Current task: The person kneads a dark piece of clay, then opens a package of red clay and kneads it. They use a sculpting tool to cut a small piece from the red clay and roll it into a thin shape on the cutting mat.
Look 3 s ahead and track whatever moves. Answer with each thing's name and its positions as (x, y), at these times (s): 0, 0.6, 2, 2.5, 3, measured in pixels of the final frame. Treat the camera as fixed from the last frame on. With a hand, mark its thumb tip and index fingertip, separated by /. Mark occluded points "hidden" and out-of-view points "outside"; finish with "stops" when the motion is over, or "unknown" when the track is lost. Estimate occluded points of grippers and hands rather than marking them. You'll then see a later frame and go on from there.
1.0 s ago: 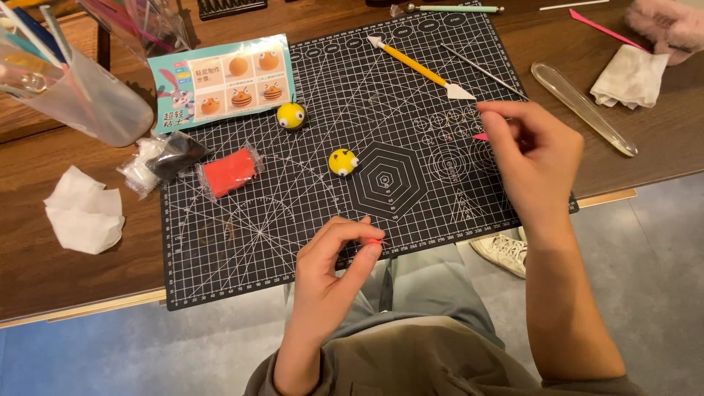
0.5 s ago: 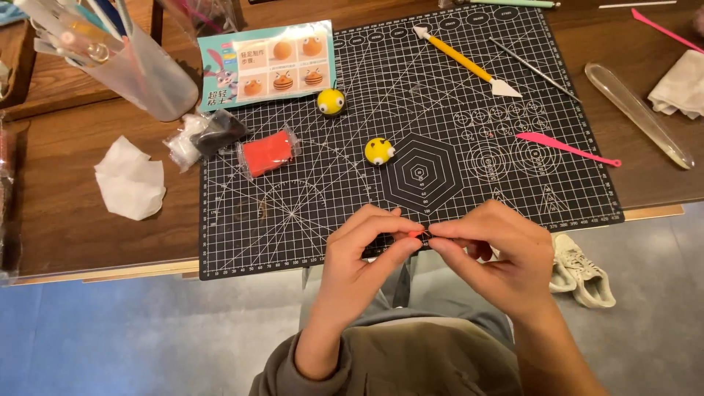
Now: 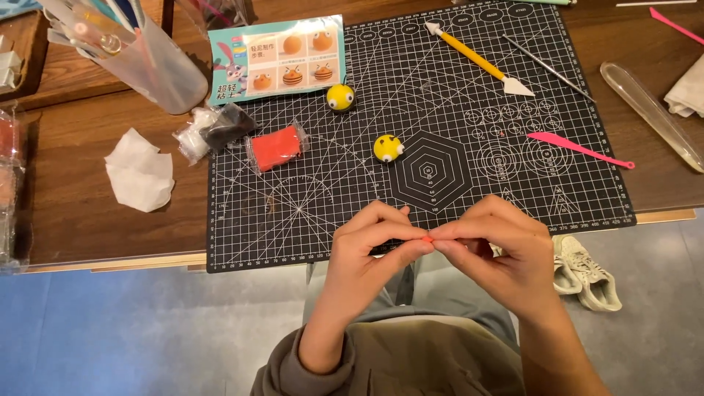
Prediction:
right hand: (436, 242)/(434, 233) (434, 239)/(434, 230) (550, 138)/(550, 138) (547, 139)/(550, 140) (562, 136)/(547, 147)

